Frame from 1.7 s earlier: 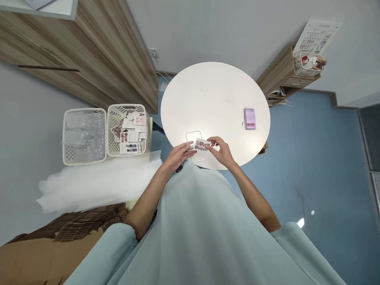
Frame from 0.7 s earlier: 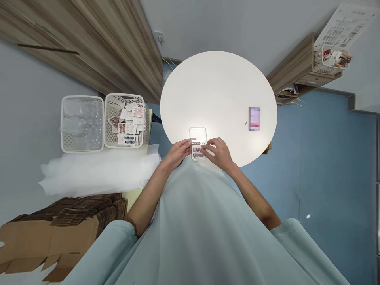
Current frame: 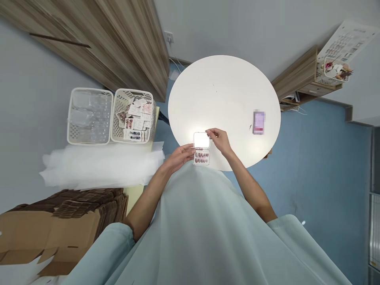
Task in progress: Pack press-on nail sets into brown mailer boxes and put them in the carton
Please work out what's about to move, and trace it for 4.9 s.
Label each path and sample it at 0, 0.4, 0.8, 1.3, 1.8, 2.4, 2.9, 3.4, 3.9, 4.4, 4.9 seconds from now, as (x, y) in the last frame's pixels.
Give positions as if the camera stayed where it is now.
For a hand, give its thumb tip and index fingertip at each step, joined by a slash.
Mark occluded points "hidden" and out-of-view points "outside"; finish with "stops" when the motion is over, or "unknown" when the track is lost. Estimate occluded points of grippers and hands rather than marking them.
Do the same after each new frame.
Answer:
card of pink press-on nails: (202, 157) (201, 155) (203, 155) (204, 152) (202, 150) (194, 147) (189, 143) (189, 143) (184, 143) stops
clear plastic nail case: (202, 150) (201, 150) (204, 154) (204, 152) (202, 150) (194, 147) (189, 143) (189, 143) (184, 143) stops
left hand: (197, 150)/(200, 146) (196, 147)/(198, 143) (196, 142)/(202, 146) (199, 146)/(202, 143) (194, 150)/(192, 139) (187, 152)/(183, 140) (183, 147)/(182, 141) (183, 149)/(183, 143) (152, 158)/(151, 153) (122, 168)/(115, 163) (117, 168)/(124, 166)
right hand: (207, 130)/(206, 133) (211, 134)/(209, 134) (209, 155)/(214, 149) (207, 162)/(213, 154) (203, 156)/(206, 156) (195, 153)/(198, 153) (192, 147)/(193, 147) (192, 147)/(193, 146) (174, 145)/(177, 144) (140, 155)/(144, 154) (134, 160)/(138, 159)

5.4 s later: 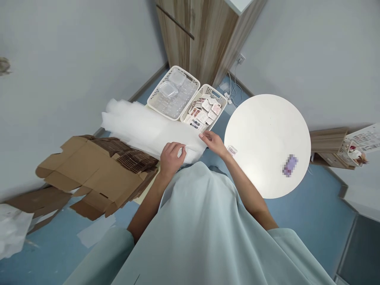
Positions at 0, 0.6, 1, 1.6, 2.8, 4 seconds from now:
card of pink press-on nails: (232, 150) (232, 150) (232, 150) (232, 150) (233, 152) (251, 166)
clear plastic nail case: (232, 150) (232, 150) (232, 150) (232, 150) (233, 152) (251, 166)
white foam wrap sheet: (189, 144) (231, 146) (266, 153) (259, 159) (253, 159) (256, 159)
left hand: (183, 148)/(187, 147) (241, 160)/(242, 161) (268, 168)/(271, 170) (251, 166)/(252, 164) (229, 154)/(232, 148) (247, 166)/(247, 159)
right hand: (200, 135)/(201, 133) (245, 148)/(240, 146) (271, 163)/(263, 156) (267, 166)/(268, 160) (262, 174)/(266, 169) (254, 174)/(252, 176)

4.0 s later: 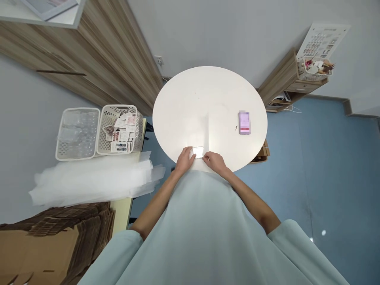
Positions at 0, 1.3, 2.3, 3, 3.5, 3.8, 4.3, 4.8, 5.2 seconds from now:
left hand: (195, 154)/(194, 147) (191, 154)/(192, 157) (203, 167)/(201, 153) (196, 164)/(200, 156) (196, 159)/(194, 150) (192, 151)/(186, 145) (192, 148)/(191, 139) (196, 156)/(197, 146) (197, 158)/(196, 152)
right hand: (204, 158)/(204, 160) (203, 153)/(205, 155) (203, 153)/(205, 155) (211, 159)/(201, 153) (205, 154)/(201, 150) (202, 147)/(202, 147) (201, 145)/(199, 141) (202, 156)/(198, 148) (202, 158)/(201, 152)

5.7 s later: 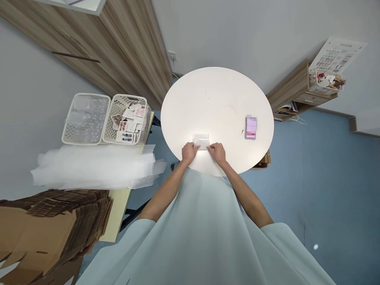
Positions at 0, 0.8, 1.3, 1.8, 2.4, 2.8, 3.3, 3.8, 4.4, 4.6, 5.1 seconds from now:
white foam wrap sheet: (201, 142) (200, 145) (200, 141) (202, 135) (178, 145) stops
brown cardboard mailer box: (33, 237) (33, 237) (33, 237) (33, 237) (33, 237) (33, 237) (33, 237) (33, 236) (30, 234) (29, 236) outside
left hand: (199, 145)/(196, 149) (199, 155)/(204, 146) (197, 143)/(198, 137) (201, 144)/(200, 138) (174, 152)/(173, 145) (171, 155)/(170, 147) (95, 205)/(99, 195) (65, 243)/(69, 234) (59, 239)/(70, 228) (55, 242)/(70, 230) outside
right hand: (208, 146)/(209, 148) (205, 149)/(203, 144) (203, 144)/(203, 141) (211, 135)/(208, 134) (182, 151)/(182, 149) (186, 156)/(185, 149) (133, 183)/(134, 178) (78, 226)/(78, 222) (77, 232)/(83, 224) (80, 230)/(89, 223) outside/(9, 245)

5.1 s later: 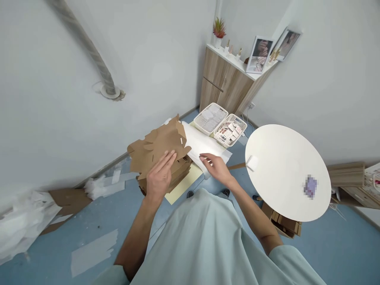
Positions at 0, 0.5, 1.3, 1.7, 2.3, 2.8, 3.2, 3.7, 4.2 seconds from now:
brown cardboard mailer box: (160, 147) (267, 143) (282, 172) stops
left hand: (168, 167)/(178, 153) (256, 165)/(274, 162) (269, 184)/(275, 186) (264, 181)/(265, 177) (265, 175)/(264, 172) (263, 172)/(267, 167) (264, 168)/(264, 163) (268, 171)/(265, 171) (266, 173)/(265, 173)
right hand: (201, 159)/(198, 157) (287, 159)/(287, 160) (292, 189)/(290, 191) (292, 178)/(293, 175) (276, 179)/(285, 171) (274, 186)/(284, 174) stops

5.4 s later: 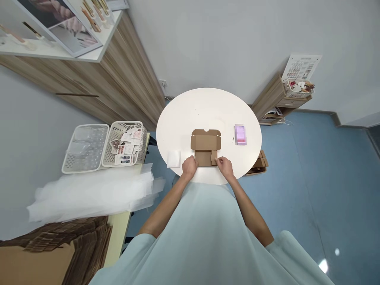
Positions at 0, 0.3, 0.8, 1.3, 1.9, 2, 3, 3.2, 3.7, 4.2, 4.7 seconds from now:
white foam wrap sheet: (173, 158) (173, 158) (173, 158) (173, 158) (183, 150) (198, 151) (208, 158) stops
left hand: (194, 162)/(194, 162) (194, 162)/(194, 162) (197, 161)/(195, 164) (177, 161)/(167, 162) (177, 154)/(176, 151) (191, 153)/(191, 150) (201, 157)/(201, 152) (202, 157)/(202, 154) (201, 159)/(203, 158) (193, 142)/(188, 135) (198, 138)/(193, 129)
right hand: (216, 159)/(216, 161) (217, 160)/(217, 162) (218, 161)/(219, 164) (221, 161)/(223, 167) (222, 155)/(222, 156) (218, 153)/(219, 144) (213, 157)/(211, 154) (213, 158)/(211, 157) (212, 158)/(211, 159) (221, 142)/(225, 137) (218, 137)/(223, 130)

